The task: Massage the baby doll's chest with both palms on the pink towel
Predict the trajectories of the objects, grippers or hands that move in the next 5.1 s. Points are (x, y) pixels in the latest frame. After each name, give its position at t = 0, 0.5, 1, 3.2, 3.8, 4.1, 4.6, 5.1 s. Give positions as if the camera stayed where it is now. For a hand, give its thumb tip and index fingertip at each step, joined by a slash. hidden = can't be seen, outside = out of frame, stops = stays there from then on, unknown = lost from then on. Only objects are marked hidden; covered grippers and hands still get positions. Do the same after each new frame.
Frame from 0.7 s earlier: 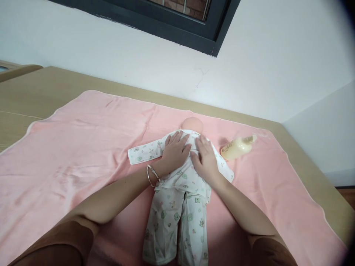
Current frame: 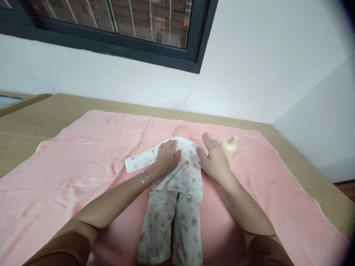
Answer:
left hand: (180, 149)/(178, 141) (226, 144)/(231, 148) (218, 139)/(234, 145) (200, 157)/(211, 151) (172, 134)/(176, 136) (169, 138)/(174, 140) (169, 141)/(176, 142) (170, 141)/(176, 142)
right hand: (197, 148)/(199, 136) (239, 138)/(232, 137) (228, 143)/(226, 144) (177, 191)/(175, 162) (176, 159)/(174, 148) (176, 164)/(179, 149) (178, 161)/(181, 147) (177, 160)/(179, 147)

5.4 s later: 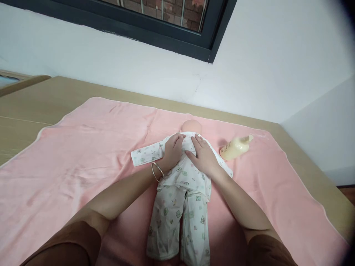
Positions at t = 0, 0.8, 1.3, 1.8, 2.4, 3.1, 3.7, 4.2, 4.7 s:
left hand: (181, 138)/(186, 137) (188, 145)/(189, 141) (188, 146)/(188, 141) (187, 147)/(188, 142) (187, 148)/(187, 138) (187, 147)/(188, 140) (188, 146)/(187, 141) (187, 144)/(186, 145) (191, 150)/(188, 151)
right hand: (187, 150)/(192, 137) (194, 150)/(195, 141) (194, 147)/(198, 139) (194, 150)/(197, 143) (194, 148)/(197, 138) (194, 147)/(196, 137) (194, 147)/(197, 139) (194, 147)/(195, 142) (196, 152)/(196, 151)

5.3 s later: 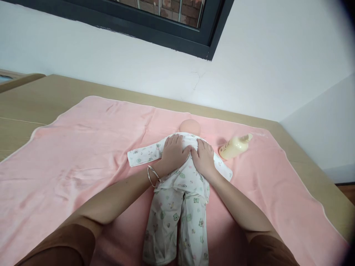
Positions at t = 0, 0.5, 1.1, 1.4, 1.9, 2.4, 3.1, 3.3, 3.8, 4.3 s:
left hand: (188, 146)/(184, 139) (188, 146)/(184, 139) (188, 146)/(184, 139) (188, 146)/(184, 139) (188, 146)/(185, 139) (188, 146)/(184, 138) (187, 149)/(186, 144) (186, 147)/(185, 138) (186, 147)/(187, 139) (185, 151)/(187, 147)
right hand: (193, 147)/(196, 139) (193, 147)/(196, 139) (193, 147)/(196, 139) (193, 147)/(196, 139) (193, 147)/(195, 139) (193, 147)/(195, 139) (193, 153)/(194, 144) (191, 150)/(194, 139) (194, 150)/(195, 140) (195, 154)/(194, 150)

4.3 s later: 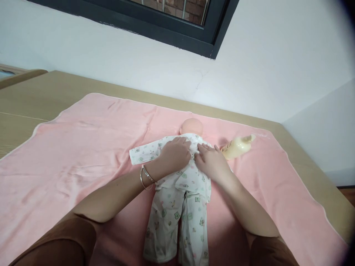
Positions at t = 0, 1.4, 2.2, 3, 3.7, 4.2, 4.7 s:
left hand: (187, 150)/(189, 147) (184, 140)/(188, 138) (241, 168)/(247, 173) (228, 136)/(239, 145) (204, 136)/(233, 140) unknown
right hand: (197, 154)/(196, 149) (188, 153)/(186, 141) (282, 138)/(276, 124) (253, 140)/(242, 135) (182, 232)/(179, 195) (191, 221)/(202, 182) (190, 222)/(194, 179)

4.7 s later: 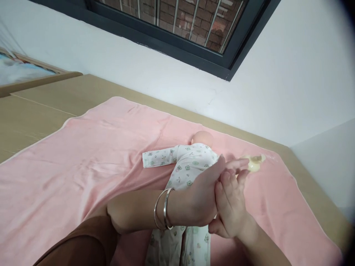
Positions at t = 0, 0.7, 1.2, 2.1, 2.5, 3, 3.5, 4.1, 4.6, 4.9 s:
left hand: (224, 152)/(251, 165) (223, 168)/(237, 171) (216, 157)/(223, 156) (193, 142)/(198, 145) (193, 149)/(197, 145) (200, 154)/(197, 149) (200, 155)/(196, 153) (198, 156)/(198, 152) (198, 156)/(195, 158) (199, 154)/(195, 152)
right hand: (200, 233)/(211, 189) (195, 247)/(196, 201) (213, 164)/(211, 147) (200, 159)/(197, 149) (201, 159)/(201, 150) (206, 156)/(206, 151) (206, 156)/(208, 160) (204, 159)/(208, 160) (205, 162)/(204, 158) (204, 157)/(206, 155)

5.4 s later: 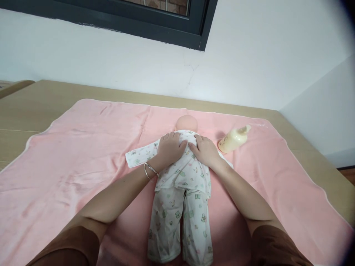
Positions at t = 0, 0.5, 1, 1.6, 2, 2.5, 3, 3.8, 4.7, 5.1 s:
left hand: (184, 141)/(181, 140) (186, 144)/(183, 142) (186, 143)/(183, 136) (185, 143)/(183, 137) (184, 142)/(180, 145) (185, 141)/(181, 141) (185, 141)/(181, 139) (186, 147)/(183, 137) (186, 149)/(186, 147) (186, 143)/(182, 138)
right hand: (190, 143)/(193, 138) (190, 152)/(189, 141) (190, 146)/(192, 136) (191, 144)/(191, 136) (193, 145)/(194, 148) (192, 142)/(192, 139) (192, 142)/(192, 138) (191, 144)/(191, 138) (192, 152)/(193, 152) (191, 141)/(193, 135)

